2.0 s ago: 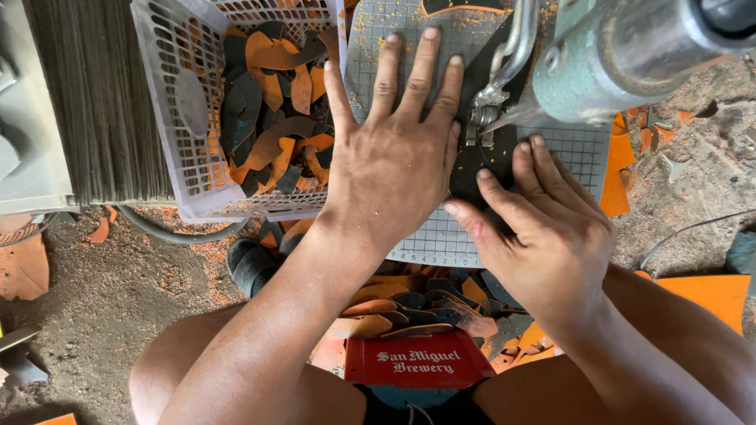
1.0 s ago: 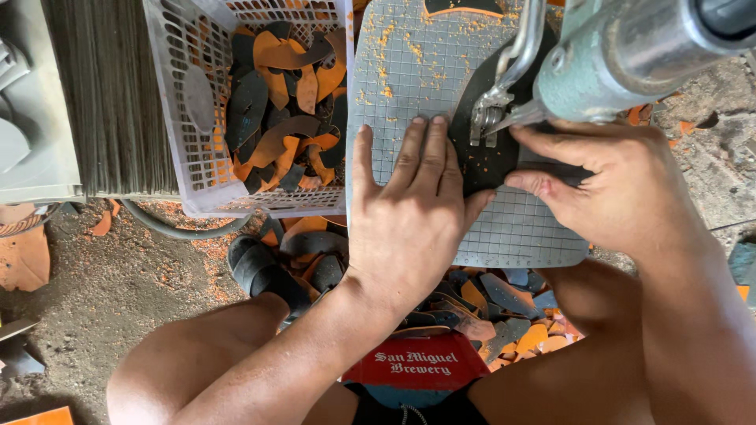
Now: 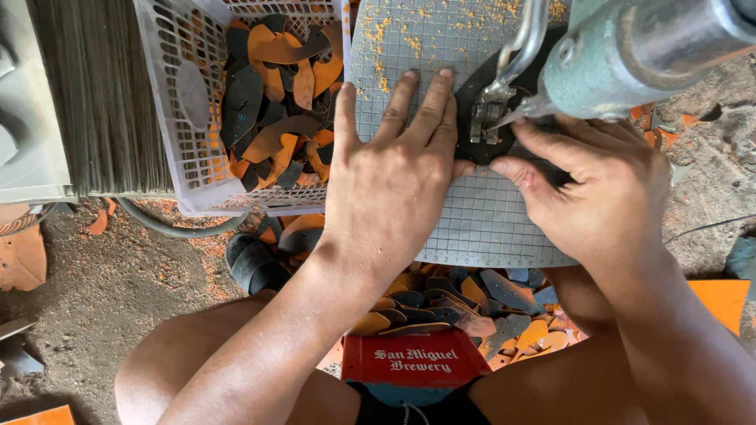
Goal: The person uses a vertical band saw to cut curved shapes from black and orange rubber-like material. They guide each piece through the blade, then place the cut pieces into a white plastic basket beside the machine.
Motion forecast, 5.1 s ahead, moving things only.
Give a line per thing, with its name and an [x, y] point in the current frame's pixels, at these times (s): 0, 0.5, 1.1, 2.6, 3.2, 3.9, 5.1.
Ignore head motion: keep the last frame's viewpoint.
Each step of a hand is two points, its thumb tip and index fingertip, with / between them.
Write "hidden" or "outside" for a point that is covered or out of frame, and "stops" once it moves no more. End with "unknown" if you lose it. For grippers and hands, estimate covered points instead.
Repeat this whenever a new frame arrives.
black curved rubber piece: [490, 118] [489, 105] [488, 89] [276, 30] stops
black curved rubber piece: hidden hidden hidden hidden hidden [453, 191] [473, 158]
left hand: [466, 172]/[448, 107] [459, 158]/[452, 81] [456, 143]/[454, 59] [189, 109]/[125, 82] [203, 149]/[162, 133] [403, 230]/[396, 174] [438, 188]/[414, 145]
right hand: [498, 163]/[520, 125] [503, 150]/[520, 124] [505, 139]/[522, 124] [547, 129]/[557, 111] [401, 274]/[374, 260] [506, 243]/[508, 202] [546, 169]/[530, 163]

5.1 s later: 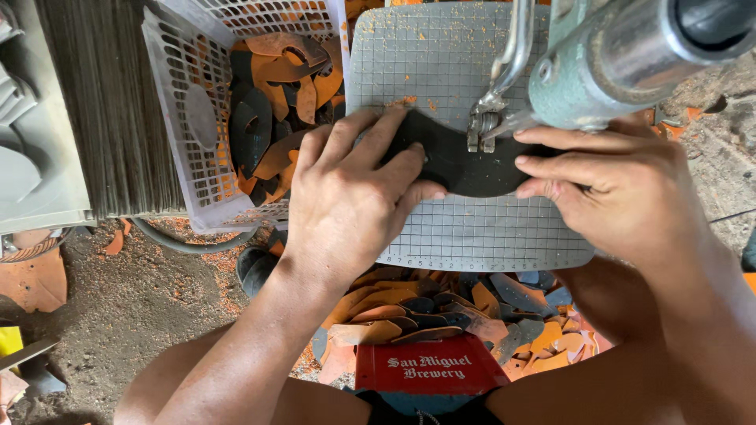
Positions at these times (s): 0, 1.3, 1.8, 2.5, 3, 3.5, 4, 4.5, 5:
black curved rubber piece: [472, 165] [477, 157] [479, 161] [476, 158] [479, 142] [475, 133] [472, 125] [470, 120] [466, 112]
left hand: [440, 197]/[414, 156] [480, 194]/[450, 163] [482, 217]/[446, 155] [459, 237]/[441, 183] [491, 226]/[461, 194] [507, 218]/[473, 189] [496, 238]/[475, 161] [449, 214]/[448, 149] [450, 206]/[447, 144]
right hand: [545, 172]/[530, 167] [543, 93]/[555, 76] [520, 160]/[533, 130] [503, 184]/[516, 143] [506, 162]/[512, 129] [518, 151]/[509, 121] [495, 188]/[507, 156] [478, 207]/[505, 179] [487, 196]/[512, 166]

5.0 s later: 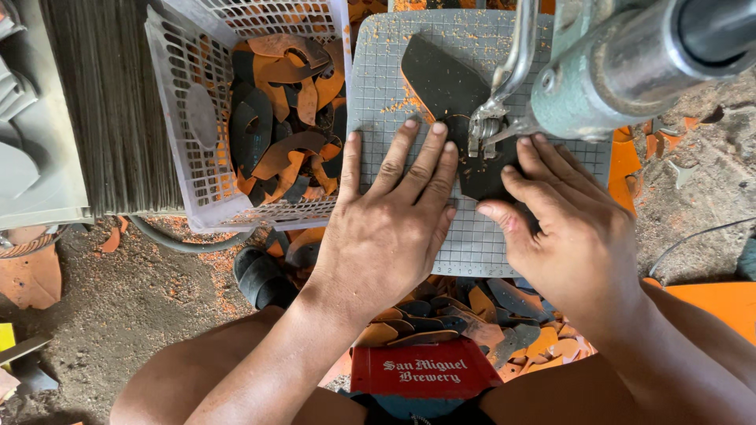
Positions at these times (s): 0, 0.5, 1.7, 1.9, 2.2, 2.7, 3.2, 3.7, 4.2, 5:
black curved rubber piece: [467, 118] [464, 108] [455, 96] [452, 94] [449, 90] [447, 81] [436, 46] [343, 86] [260, 121] [260, 121]
left hand: [449, 211]/[447, 149] [450, 203]/[448, 146] [443, 190]/[444, 144] [442, 188]/[443, 141] [438, 179]/[439, 133] [435, 173]/[436, 126] [382, 90]/[383, 8] [157, 150]/[120, 116] [225, 162]/[201, 141] [446, 237]/[443, 195]
right hand: [486, 202]/[511, 172] [496, 191]/[514, 161] [506, 158]/[515, 127] [499, 157]/[514, 108] [496, 147]/[512, 95] [506, 134]/[516, 111] [567, 77]/[570, 52] [446, 246]/[443, 224] [420, 288]/[401, 274] [541, 218]/[548, 157]

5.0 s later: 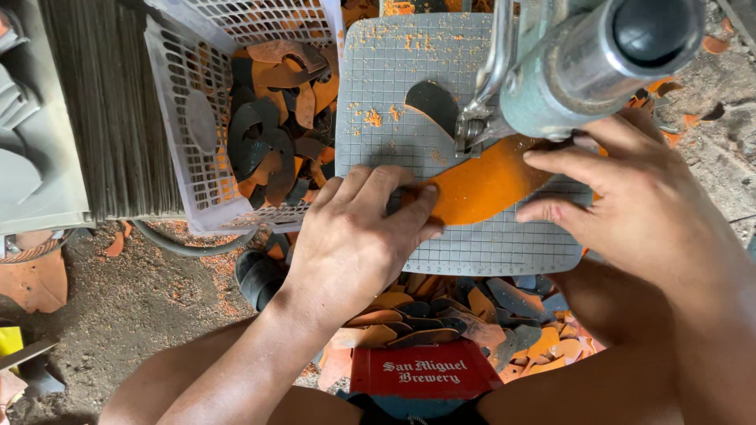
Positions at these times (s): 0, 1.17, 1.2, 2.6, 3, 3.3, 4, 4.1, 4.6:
orange curved rubber piece: [487, 183] [477, 173] [477, 173] [469, 153] [471, 151] [473, 149] [472, 142] [474, 140] [476, 135]
left hand: [434, 237]/[430, 195] [424, 204]/[427, 159] [423, 203]/[425, 158] [410, 125]/[383, 98] [463, 232]/[426, 164] [467, 218]/[426, 151] [460, 185]/[425, 119] [456, 179]/[427, 114] [444, 156]/[435, 91]
right hand: [530, 217]/[536, 156] [531, 194]/[535, 152] [528, 197]/[537, 155] [470, 199]/[524, 184] [541, 219]/[530, 189] [518, 234]/[519, 195] [477, 229]/[498, 192] [472, 229]/[492, 191] [450, 219]/[475, 185]

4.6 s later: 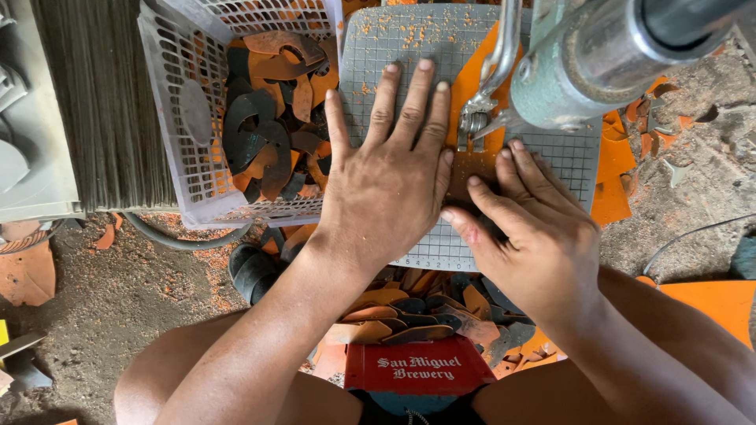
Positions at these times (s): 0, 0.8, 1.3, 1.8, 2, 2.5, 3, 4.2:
orange curved rubber piece: [478, 130] [475, 112] [474, 110] [476, 104] [475, 102] [477, 98] [479, 88] [475, 11]
left hand: [445, 150]/[437, 84] [461, 150]/[429, 93] [470, 198]/[429, 142] [461, 188]/[430, 129] [458, 184]/[432, 124] [453, 171]/[433, 106] [448, 159]/[433, 90] [430, 90]/[429, 57]
right hand: [450, 215]/[476, 181] [462, 213]/[492, 154] [498, 181]/[509, 137] [493, 173]/[507, 133] [496, 168]/[508, 131] [493, 158]/[505, 130] [494, 148]/[503, 128] [500, 142]/[512, 126]

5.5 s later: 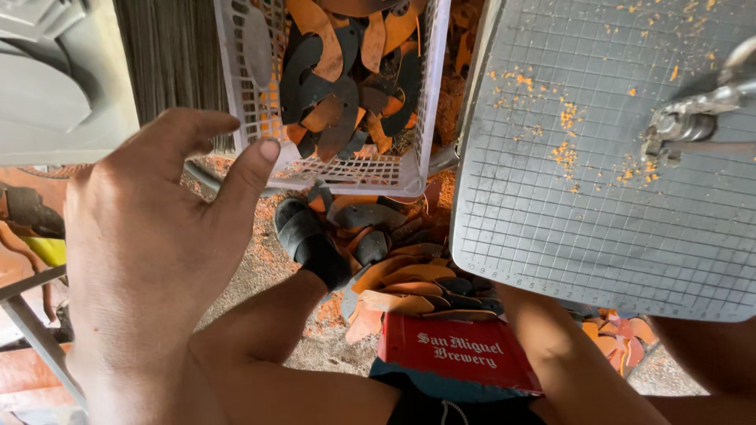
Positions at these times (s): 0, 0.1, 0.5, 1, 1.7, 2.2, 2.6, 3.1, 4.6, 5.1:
black pointed rubber piece: hidden hidden hidden [635, 187] [624, 173] [621, 174] [618, 170] [622, 172] [624, 171] [617, 176]
left hand: [268, 149]/[227, 127] [272, 149]/[230, 126] [294, 155]/[246, 128] [516, 236]/[502, 181] [550, 192]/[558, 142] [554, 195]/[555, 154] [558, 192]/[552, 151] [573, 207]/[564, 156] [603, 245]/[593, 127] [546, 247]/[559, 166]
right hand: [472, 183]/[475, 170] [478, 180]/[481, 164] [469, 228]/[461, 207] [755, 245]/outside [664, 236]/[668, 206] [670, 222]/[664, 205] [682, 215]/[672, 199] [727, 186]/[716, 168] outside [638, 215]/[685, 178]

